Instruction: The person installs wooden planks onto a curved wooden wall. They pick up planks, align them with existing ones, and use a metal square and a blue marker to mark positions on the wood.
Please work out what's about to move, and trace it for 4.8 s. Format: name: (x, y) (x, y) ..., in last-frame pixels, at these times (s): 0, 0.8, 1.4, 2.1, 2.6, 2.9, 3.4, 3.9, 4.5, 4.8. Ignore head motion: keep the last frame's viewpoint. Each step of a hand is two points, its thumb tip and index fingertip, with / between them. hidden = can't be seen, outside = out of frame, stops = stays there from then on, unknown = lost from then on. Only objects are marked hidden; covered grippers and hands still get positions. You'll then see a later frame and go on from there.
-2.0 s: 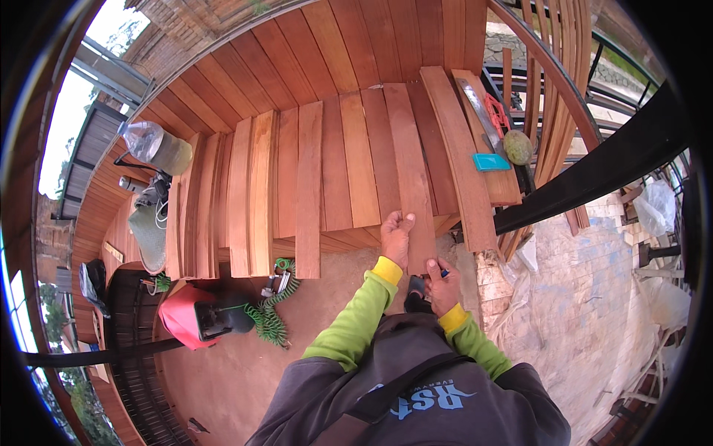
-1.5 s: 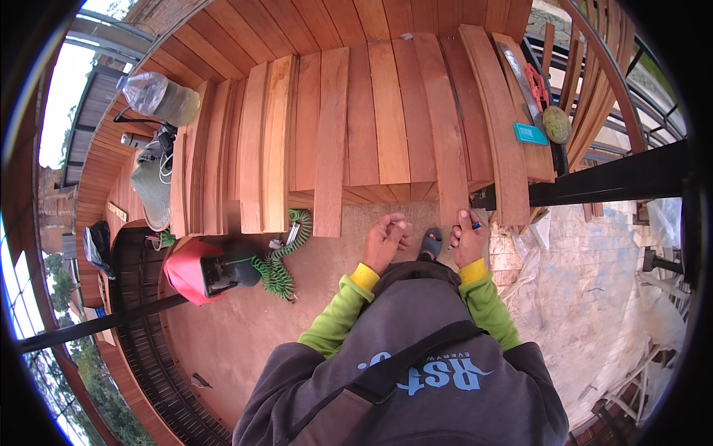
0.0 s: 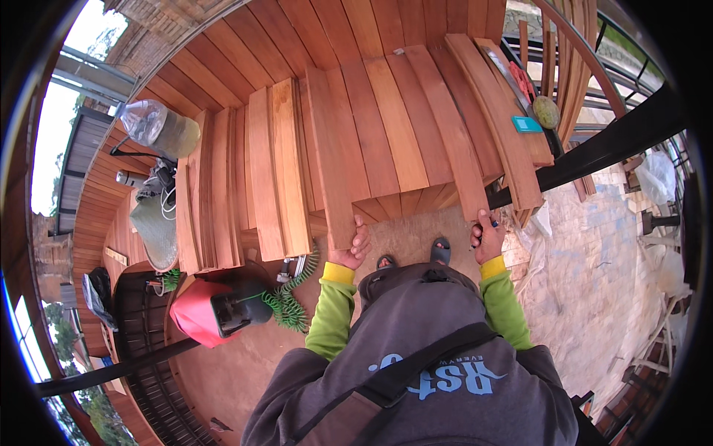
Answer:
reddish-brown wooden plank: (328, 154) (333, 150) (328, 149) (367, 115) (400, 112) (409, 110) (418, 135) (412, 139) (416, 129) (409, 118)
blue marker pencil: (492, 224) (492, 239) (465, 224) (414, 164) (424, 157) (433, 157) (465, 127) (464, 124) (458, 133) (438, 159)
left hand: (342, 216)/(358, 222) (347, 210)/(372, 212) (322, 195)/(365, 190) (387, 238)/(366, 211) (394, 236)/(358, 215) (395, 229)/(364, 214) (330, 224)/(370, 224) (316, 227)/(363, 230) (343, 215)/(369, 224) (375, 207)/(379, 208)
right hand: (482, 210)/(481, 214) (481, 222)/(475, 224) (450, 213)/(446, 215) (394, 155)/(396, 148) (404, 150)/(401, 149) (412, 150)/(407, 143) (442, 113)/(441, 112) (441, 110)/(440, 112) (436, 120)/(437, 125) (414, 147)/(412, 147)

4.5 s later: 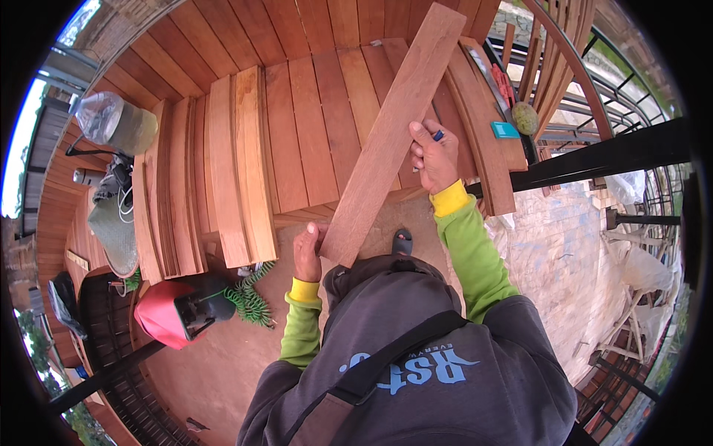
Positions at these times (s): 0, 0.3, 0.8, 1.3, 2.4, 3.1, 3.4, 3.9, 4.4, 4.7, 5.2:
reddish-brown wooden plank: (392, 134) (383, 123) (380, 126) (377, 128) (381, 129) (380, 130) (370, 142) (359, 155) stops
blue marker pencil: (436, 138) (412, 164) (411, 174) (408, 180) (413, 180) (416, 167) (408, 157) (413, 221) (475, 241) (466, 229) (460, 220)
left hand: (310, 221)/(336, 229) (343, 212)/(346, 211) (346, 212)/(348, 210) (346, 216)/(348, 218) (351, 221)/(353, 221) (358, 217)/(363, 217) (356, 210)/(357, 212) (354, 192)/(357, 196) (354, 188)/(357, 192) (352, 200)/(344, 201) (358, 216)/(363, 217)
right hand: (412, 124)/(413, 129) (388, 152)/(385, 151) (387, 164)/(384, 163) (384, 170)/(379, 162) (389, 172)/(384, 166) (388, 157)/(387, 147) (382, 150)/(380, 148) (398, 212)/(394, 217) (468, 225)/(459, 228) (458, 215)/(451, 216) (449, 208)/(445, 208)

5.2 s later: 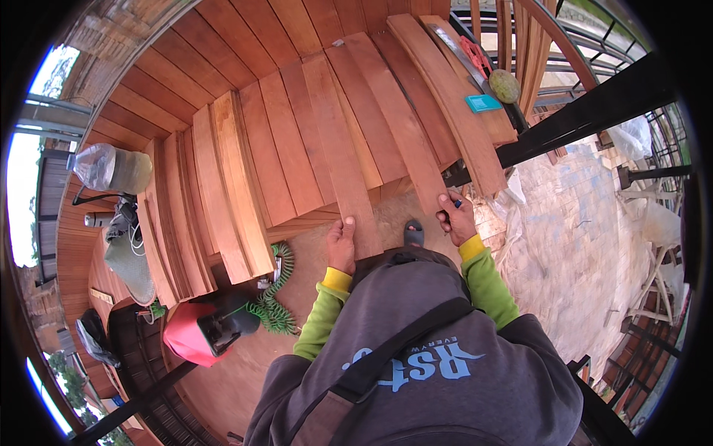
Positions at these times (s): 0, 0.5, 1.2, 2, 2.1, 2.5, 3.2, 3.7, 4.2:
reddish-brown wooden plank: (401, 118) (400, 118) (402, 125) (386, 122) (380, 124) (352, 144) (349, 141) (347, 142) (344, 134)
reddish-brown wooden plank: (340, 153) (343, 141) (348, 145) (346, 138) (340, 133) hidden hidden hidden hidden
blue marker pencil: (455, 205) (455, 204) (453, 215) (441, 209) (434, 213) (426, 236) (409, 227) (404, 229) (450, 209)
left hand: (349, 217)/(356, 217) (364, 222)/(366, 223) (373, 240)/(368, 241) (365, 198)/(374, 202) (379, 174)/(389, 179) (375, 201)/(377, 207) (351, 184)/(353, 190) (373, 240)/(356, 216) (378, 234)/(351, 208)
right hand: (441, 195)/(438, 196) (441, 195)/(439, 198) (447, 189)/(440, 199) (421, 200)/(420, 208) (415, 205)/(412, 212) (406, 231)/(402, 237) (392, 225)/(394, 202) (388, 229)/(393, 210) (434, 194)/(432, 184)

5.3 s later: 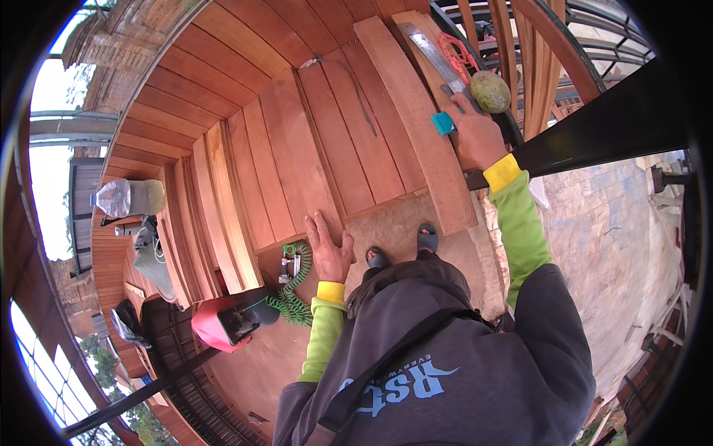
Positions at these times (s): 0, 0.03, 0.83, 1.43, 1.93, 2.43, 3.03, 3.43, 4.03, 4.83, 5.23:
metal try square with teal handle: (444, 71) (444, 71) (292, 248) (286, 300) (296, 305) (299, 287) (302, 284) (305, 296) (289, 307) (296, 287) (298, 282)
blue marker pencil: hidden hidden hidden (375, 318) (375, 291) (374, 280) (375, 275) (365, 290) (367, 290) (373, 280) (374, 280)
left hand: (344, 234)/(315, 212) (344, 234)/(315, 212) (277, 201)/(308, 194) (314, 289)/(309, 289) (329, 286)/(329, 284) (334, 273)/(332, 272) (336, 269)/(335, 268) (334, 282)/(338, 288) (324, 304)/(320, 306) (330, 272)/(323, 274) (334, 269)/(328, 266)
right hand: (466, 133)/(448, 109) (465, 131)/(447, 108) (335, 314)/(325, 280) (371, 294)/(367, 281) (360, 278)/(359, 287) (361, 269)/(362, 277) (364, 264)/(363, 269) (347, 286)/(346, 271) (350, 282)/(347, 289) (359, 265)/(352, 272) (360, 264)/(353, 271)

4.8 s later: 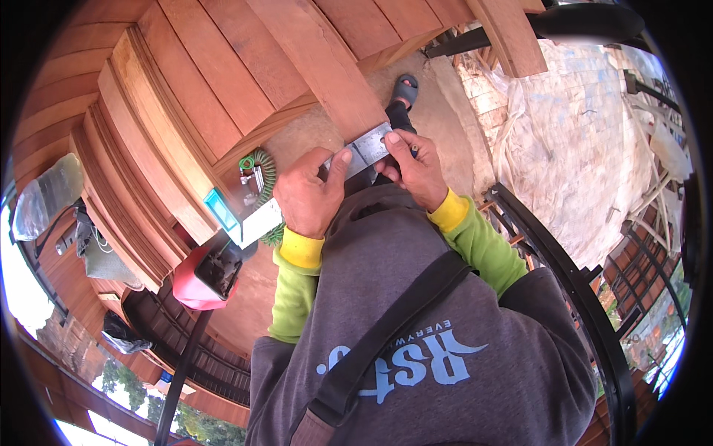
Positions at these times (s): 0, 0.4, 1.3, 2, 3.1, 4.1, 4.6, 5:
blue marker pencil: (413, 151) (413, 151) (412, 146) (432, 155) (438, 159) (411, 99) stops
left hand: (346, 153)/(333, 160) (349, 148)/(336, 148) (349, 145)/(340, 143) (335, 148)/(328, 146) (330, 150)/(325, 153) (348, 146)/(340, 143) stops
right hand: (389, 133)/(376, 147) (389, 132)/(376, 146) (386, 131)/(377, 144) (419, 140)/(406, 153) (441, 150)/(432, 163) (393, 106)/(397, 103) stops

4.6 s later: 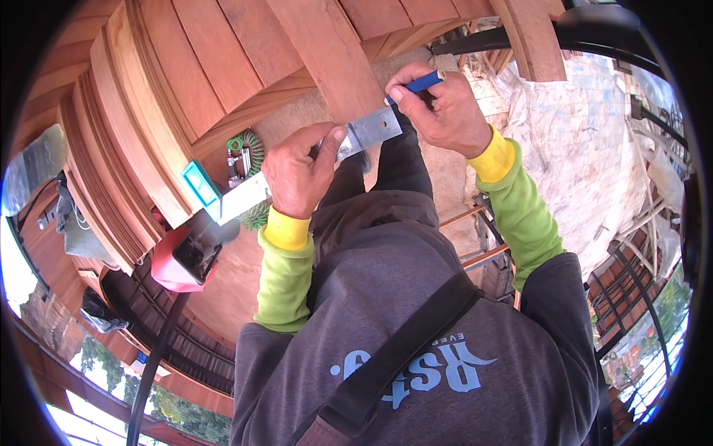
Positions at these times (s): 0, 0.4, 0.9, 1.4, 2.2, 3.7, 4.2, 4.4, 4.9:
metal try square with teal handle: (301, 169) (300, 170) (300, 171) (300, 170) (300, 170) (284, 188) (269, 194) (271, 188) (272, 185)
blue marker pencil: (416, 86) (414, 86) (411, 84) (414, 86) (414, 86) (435, 132) (422, 130) (406, 142) (396, 146)
left hand: (340, 131)/(333, 129) (342, 132)/(334, 129) (343, 132)/(333, 131) (343, 131)/(333, 129) (343, 132)/(334, 130) (313, 151)/(307, 148) (303, 156)/(294, 152) (300, 153)/(293, 149) (301, 150)/(294, 146)
right hand: (393, 94)/(397, 96) (391, 93)/(395, 95) (389, 95)/(396, 93) (390, 94)/(395, 93) (389, 93)/(394, 92) (420, 123)/(405, 127) (402, 126)/(392, 127) (383, 141)/(376, 137) (371, 147)/(363, 134)

